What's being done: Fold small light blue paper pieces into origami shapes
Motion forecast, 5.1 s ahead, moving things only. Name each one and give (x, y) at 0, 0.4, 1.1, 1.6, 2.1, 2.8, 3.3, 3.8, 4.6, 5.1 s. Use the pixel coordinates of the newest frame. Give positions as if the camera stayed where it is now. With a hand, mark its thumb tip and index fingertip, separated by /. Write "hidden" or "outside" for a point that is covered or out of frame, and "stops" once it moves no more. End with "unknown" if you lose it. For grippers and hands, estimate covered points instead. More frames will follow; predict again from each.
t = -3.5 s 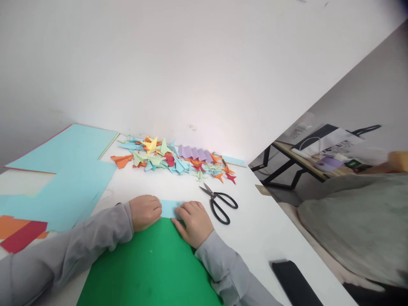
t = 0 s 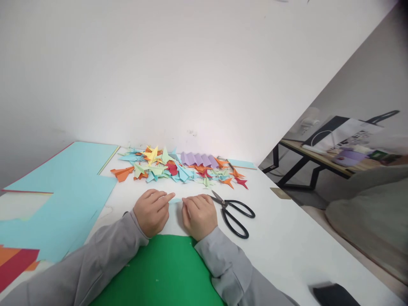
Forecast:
left hand: (168, 205)/(171, 206) (169, 207)/(172, 206) (165, 201)/(169, 201) (164, 200)/(168, 201) (163, 199)/(168, 199) (158, 196)/(165, 194) (170, 206)/(175, 207) (166, 204)/(172, 207) (166, 205)/(171, 205) (163, 199)/(169, 200)
right hand: (185, 203)/(182, 201) (179, 207)/(173, 200) (186, 203)/(180, 204) (187, 201)/(182, 201) (187, 201)/(182, 202) (189, 201)/(183, 201) (177, 208)/(172, 207) (181, 207)/(176, 206) (180, 206)/(177, 199) (183, 202)/(179, 203)

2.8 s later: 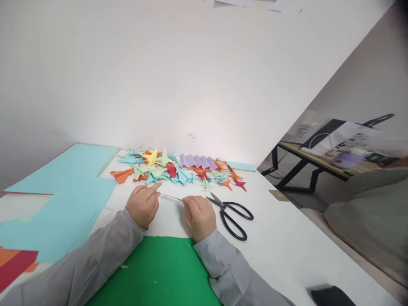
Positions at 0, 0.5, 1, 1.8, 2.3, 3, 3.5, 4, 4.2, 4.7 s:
small light blue paper piece: (173, 199) (171, 205) (172, 206) (172, 203) (172, 203) (172, 200) (170, 198) (165, 193) (166, 195) (168, 196)
left hand: (157, 197)/(163, 196) (168, 207)/(173, 208) (164, 205)/(170, 208) (164, 206)/(169, 207) (162, 201)/(167, 202) (156, 196)/(164, 195) (173, 202)/(172, 212) (165, 192)/(160, 201) (166, 193)/(160, 202) (171, 200)/(167, 201)
right hand: (187, 203)/(181, 202) (175, 209)/(170, 208) (179, 208)/(174, 208) (178, 207)/(175, 201) (181, 203)/(178, 205) (184, 201)/(181, 202) (175, 209)/(178, 216) (172, 213)/(179, 222) (185, 202)/(184, 208) (180, 206)/(179, 201)

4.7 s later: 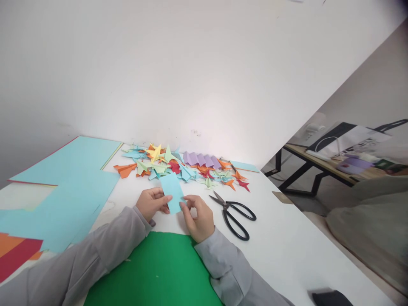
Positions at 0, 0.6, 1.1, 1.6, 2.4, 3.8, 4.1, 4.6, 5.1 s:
small light blue paper piece: (172, 193) (173, 191) (178, 198) (179, 194) (181, 205) (177, 208) stops
left hand: (175, 197)/(171, 198) (174, 200)/(172, 196) (172, 195)/(173, 187) (175, 202)/(176, 198) (177, 207)/(170, 205) (177, 203)/(175, 203) stops

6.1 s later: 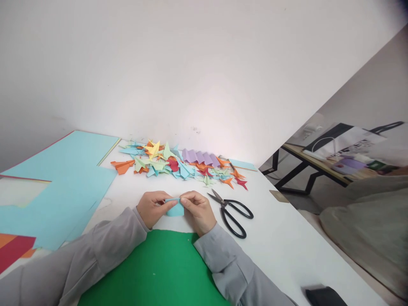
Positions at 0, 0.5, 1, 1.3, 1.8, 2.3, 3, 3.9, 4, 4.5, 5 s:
small light blue paper piece: (175, 207) (174, 207) (173, 207) (174, 211) (175, 215) (175, 214) (176, 212) (179, 206) (179, 206) (182, 202) (179, 206)
left hand: (177, 202)/(176, 205) (176, 200)/(174, 209) (177, 200)/(174, 210) (178, 203)/(173, 213) (179, 205)/(173, 214) (179, 206)/(174, 214) (178, 203)/(166, 216) (178, 204)/(170, 215) (178, 204)/(172, 214) (177, 204)/(171, 215) (179, 205)/(174, 211)
right hand: (181, 199)/(182, 199) (178, 200)/(180, 198) (179, 200)/(181, 199) (178, 201)/(180, 203) (177, 202)/(182, 209) (176, 205)/(178, 206) (179, 201)/(183, 206) (184, 198)/(187, 202) (185, 196)/(188, 202) (187, 194)/(190, 200) (183, 197)/(186, 203)

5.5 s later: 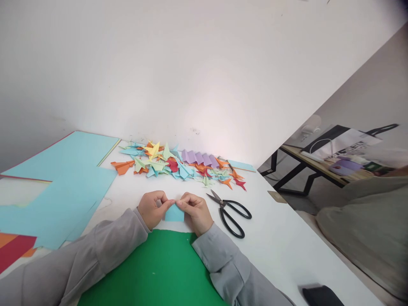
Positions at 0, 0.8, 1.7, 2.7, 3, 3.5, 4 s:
small light blue paper piece: (175, 212) (176, 205) (175, 213) (180, 210) (184, 207) (181, 207) (176, 216)
left hand: (174, 199)/(167, 208) (172, 197)/(173, 201) (174, 201)/(174, 208) (170, 205)/(168, 210) (170, 200)/(168, 207) (178, 204)/(172, 211) (177, 203)/(173, 211)
right hand: (177, 201)/(182, 208) (181, 197)/(183, 202) (177, 201)/(179, 204) (184, 194)/(187, 199) (187, 192)/(189, 197) (188, 191)/(183, 200) (177, 200)/(180, 209)

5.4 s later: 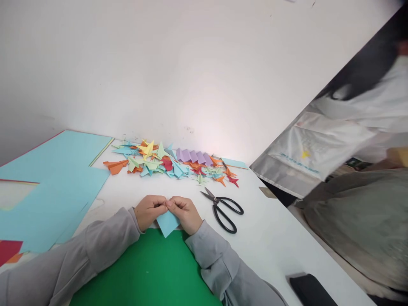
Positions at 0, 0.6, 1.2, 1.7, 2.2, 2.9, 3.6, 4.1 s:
small light blue paper piece: (168, 222) (169, 218) (174, 213) (177, 211) (165, 209) (161, 209) (167, 197) (170, 200)
left hand: (169, 206)/(160, 213) (166, 207)/(159, 210) (164, 206)/(161, 211) (171, 205)/(167, 207) (169, 198)/(166, 203) (166, 194)/(159, 203) (170, 199)/(165, 183) (171, 206)/(174, 192)
right hand: (166, 202)/(169, 212) (169, 199)/(171, 210) (174, 194)/(173, 204) (176, 194)/(180, 204) (169, 203)/(173, 208) (167, 202)/(171, 215) (175, 193)/(175, 206) (175, 194)/(177, 197)

